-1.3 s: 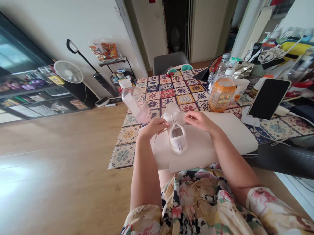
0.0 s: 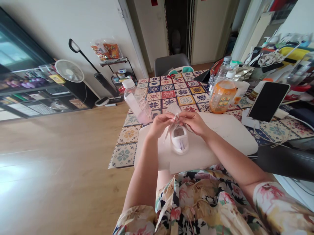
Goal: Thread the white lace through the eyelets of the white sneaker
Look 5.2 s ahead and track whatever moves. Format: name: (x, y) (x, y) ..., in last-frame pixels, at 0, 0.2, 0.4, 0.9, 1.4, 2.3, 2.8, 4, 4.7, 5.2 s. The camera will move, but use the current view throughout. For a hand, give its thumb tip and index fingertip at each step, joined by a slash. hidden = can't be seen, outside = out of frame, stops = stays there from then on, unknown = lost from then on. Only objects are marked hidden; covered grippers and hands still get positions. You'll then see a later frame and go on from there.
left hand: (175, 121)/(175, 120) (178, 123)/(176, 114) (179, 121)/(175, 119) (180, 123)/(175, 122) (178, 121)/(177, 119) (172, 119)/(170, 114) (171, 116)/(169, 117) (176, 128)/(174, 125) (176, 122)/(174, 127) (133, 113)/(153, 110)
right hand: (179, 119)/(177, 118) (177, 121)/(178, 120) (177, 123)/(178, 121) (177, 118)/(179, 117) (178, 122)/(179, 124) (180, 131)/(182, 132) (182, 119)/(184, 122) (185, 129)/(183, 126) (179, 124)/(180, 126) (217, 98)/(207, 104)

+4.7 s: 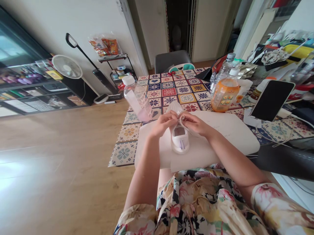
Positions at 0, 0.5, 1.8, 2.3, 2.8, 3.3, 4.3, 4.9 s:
left hand: (178, 120)/(175, 125) (134, 111)/(154, 108) (181, 120)/(179, 118) (177, 113)/(175, 115) (143, 105)/(146, 108) (173, 123)/(162, 128) (173, 120)/(174, 121) (180, 121)/(176, 118)
right hand: (180, 122)/(181, 124) (220, 96)/(210, 102) (181, 121)/(180, 122) (185, 117)/(184, 118) (210, 102)/(210, 108) (184, 120)/(186, 124) (186, 116)/(184, 117) (178, 120)/(179, 120)

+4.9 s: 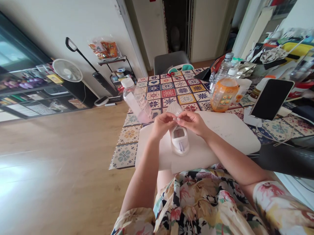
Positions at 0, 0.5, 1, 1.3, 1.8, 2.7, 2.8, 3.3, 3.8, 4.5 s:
left hand: (180, 122)/(176, 119) (179, 122)/(175, 120) (178, 121)/(176, 120) (180, 122)/(177, 120) (178, 119)/(176, 119) (175, 118)/(173, 120) (174, 118)/(172, 119) (173, 118)/(173, 119) (178, 126)/(177, 126) (177, 129)/(177, 126)
right hand: (178, 122)/(179, 121) (178, 121)/(176, 116) (177, 122)/(178, 122) (179, 116)/(181, 121) (178, 120)/(179, 122) (182, 124)/(182, 126) (182, 127)/(184, 129) (182, 132)/(184, 133) (178, 125)/(176, 123) (189, 121)/(187, 118)

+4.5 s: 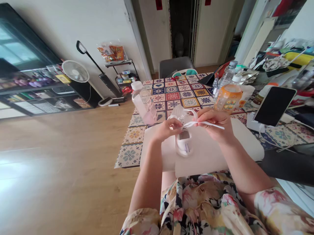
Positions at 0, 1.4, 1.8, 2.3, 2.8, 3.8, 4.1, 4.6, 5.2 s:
white shoelace: (186, 124) (182, 125) (179, 121) (181, 121) (180, 122) (181, 118) (181, 124) stops
left hand: (182, 131)/(181, 128) (167, 123)/(167, 120) (180, 121)/(176, 122) (183, 124)/(179, 125) (179, 119)/(175, 121) (161, 109)/(160, 116) (155, 110)/(152, 116) (173, 120)/(171, 117) (180, 124)/(178, 131)
right hand: (195, 124)/(193, 120) (199, 103)/(199, 106) (179, 123)/(178, 122) (181, 116)/(188, 110) (179, 123)/(177, 120) (196, 111)/(195, 112) (213, 112)/(214, 115) (200, 124)/(200, 133) (190, 134)/(190, 130)

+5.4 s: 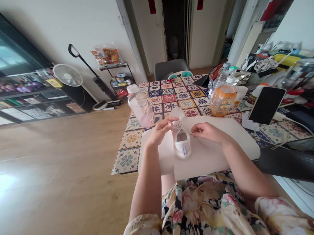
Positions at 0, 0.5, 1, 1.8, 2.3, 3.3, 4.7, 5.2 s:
left hand: (172, 124)/(173, 131) (175, 127)/(175, 128) (181, 126)/(178, 120) (180, 125)/(178, 123) (181, 123)/(177, 124) (171, 123)/(173, 123) (182, 133)/(177, 133) (172, 126)/(170, 132)
right hand: (190, 135)/(192, 135) (185, 122)/(183, 122) (180, 126)/(180, 125) (180, 127)/(179, 124) (180, 128)/(179, 129) (182, 139)/(185, 140) (182, 131)/(182, 132) (194, 118)/(194, 124)

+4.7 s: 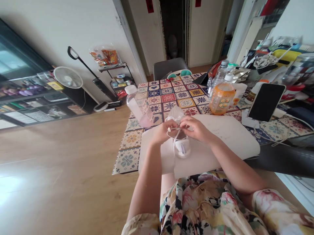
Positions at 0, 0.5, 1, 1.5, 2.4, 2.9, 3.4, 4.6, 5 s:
white shoelace: (177, 130) (180, 124) (180, 125) (177, 122) (180, 124) (180, 127) (182, 129) (181, 125) (180, 125)
left hand: (181, 132)/(177, 132) (170, 125)/(169, 132) (169, 123)/(168, 124) (178, 124)/(174, 124) (176, 120)/(173, 122) (166, 115)/(163, 121) (180, 132)/(177, 133) (181, 128)/(180, 127) (184, 128)/(181, 125)
right hand: (181, 130)/(181, 131) (192, 117)/(193, 123) (189, 109)/(190, 111) (178, 120)/(179, 125) (181, 120)/(182, 122) (209, 114)/(210, 118) (188, 129)/(189, 132) (180, 124)/(181, 124) (179, 126)/(182, 125)

